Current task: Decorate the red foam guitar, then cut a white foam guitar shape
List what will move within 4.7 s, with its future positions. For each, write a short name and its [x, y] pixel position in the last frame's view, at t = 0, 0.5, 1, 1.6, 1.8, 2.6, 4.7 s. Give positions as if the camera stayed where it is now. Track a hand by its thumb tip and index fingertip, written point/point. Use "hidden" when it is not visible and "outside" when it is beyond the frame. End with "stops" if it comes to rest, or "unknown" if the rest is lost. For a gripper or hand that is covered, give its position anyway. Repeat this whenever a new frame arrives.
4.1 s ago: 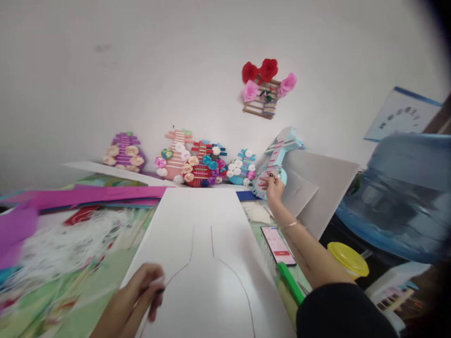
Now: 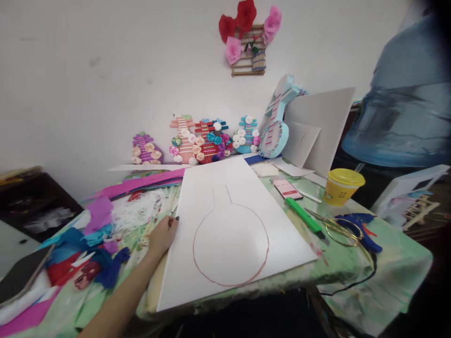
white foam board with guitar outline: [227, 223] [227, 225] [225, 223] [224, 223] [225, 223] [225, 222] [162, 174]
green utility knife: [304, 216] [304, 216] [304, 207] [305, 195] [302, 192] [287, 221] hidden
left hand: [176, 218]/[175, 223] [180, 219]/[175, 222] [180, 217]/[178, 220] [179, 217]/[176, 219] [179, 217]/[176, 219] [180, 218]/[177, 220] [113, 115]/[126, 101]

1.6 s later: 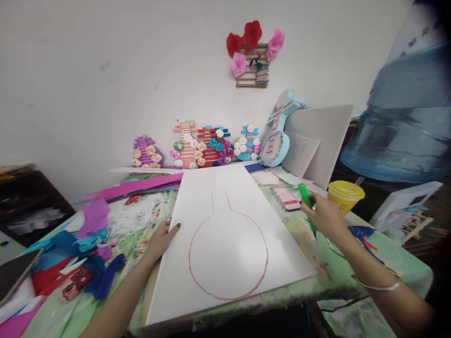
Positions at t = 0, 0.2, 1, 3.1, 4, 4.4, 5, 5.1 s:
white foam board with guitar outline: [225, 231] [225, 230] [225, 230] [165, 178] stops
green utility knife: [307, 205] [306, 203] [291, 232] hidden [202, 113] [200, 113] [197, 110] [199, 109]
left hand: [179, 223]/[175, 225] [179, 223]/[175, 225] [180, 224]/[176, 226] [123, 118]/[136, 105] [177, 108]/[172, 117] stops
right hand: [301, 205]/[306, 207] [309, 199]/[310, 200] [294, 216]/[293, 214] unknown

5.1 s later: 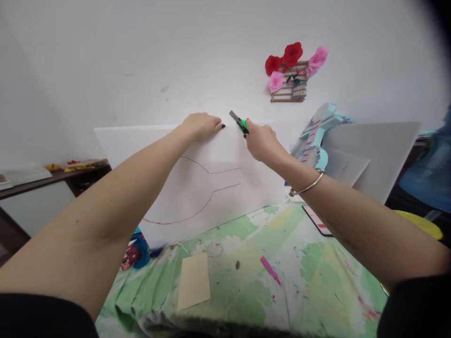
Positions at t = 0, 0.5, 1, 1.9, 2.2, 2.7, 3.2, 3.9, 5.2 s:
green utility knife: [242, 125] [241, 127] [240, 127] [240, 129] [240, 129] [241, 129] [254, 126] [253, 169] [244, 135]
left hand: [223, 125]/[215, 131] [222, 125]/[214, 130] [222, 124]/[215, 130] [222, 124]/[215, 131] [222, 124]/[215, 131] [222, 124]/[214, 131] [222, 124]/[215, 131] [222, 126]/[213, 132] [226, 127]/[225, 123]
right hand: [249, 135]/[246, 126] [248, 136]/[245, 125] [248, 138]/[246, 124] [249, 141]/[246, 127] [247, 140]/[245, 128] [250, 139]/[248, 125] [260, 138]/[257, 132] [258, 181]/[257, 175] [252, 150]/[249, 129]

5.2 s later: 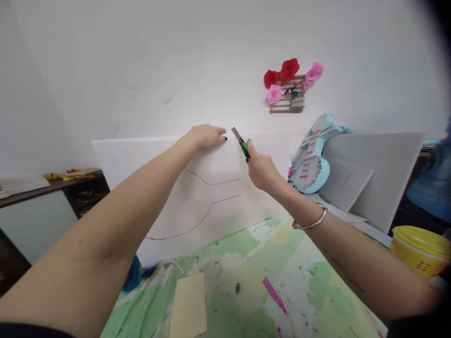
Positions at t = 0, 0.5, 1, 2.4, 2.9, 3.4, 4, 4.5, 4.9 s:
white foam board with guitar outline: [202, 196] [203, 196] [202, 196] [201, 196] [201, 196] [201, 196] [192, 197] [183, 200] [178, 202]
green utility knife: [244, 146] [241, 139] hidden [242, 173] [242, 185] [243, 202] [244, 237] [273, 269] [273, 269]
right hand: [252, 161]/[249, 140] [248, 151]/[246, 142] unknown

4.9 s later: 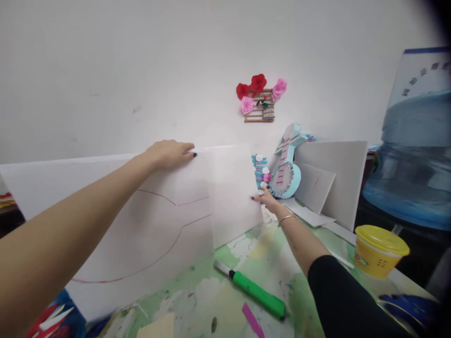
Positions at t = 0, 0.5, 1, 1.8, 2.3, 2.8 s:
white foam board with guitar outline: [137, 230] [157, 221] [156, 222] [154, 223] [152, 222] [158, 218]
blank white foam board offcut: [235, 193] [315, 133] [383, 132] [324, 173] [318, 173] [319, 170]
right hand: [254, 193]/[256, 189] [326, 169]/[329, 166] [373, 182]/[387, 171] [322, 188]/[332, 187] [321, 187]/[330, 183] [316, 184]/[324, 183]

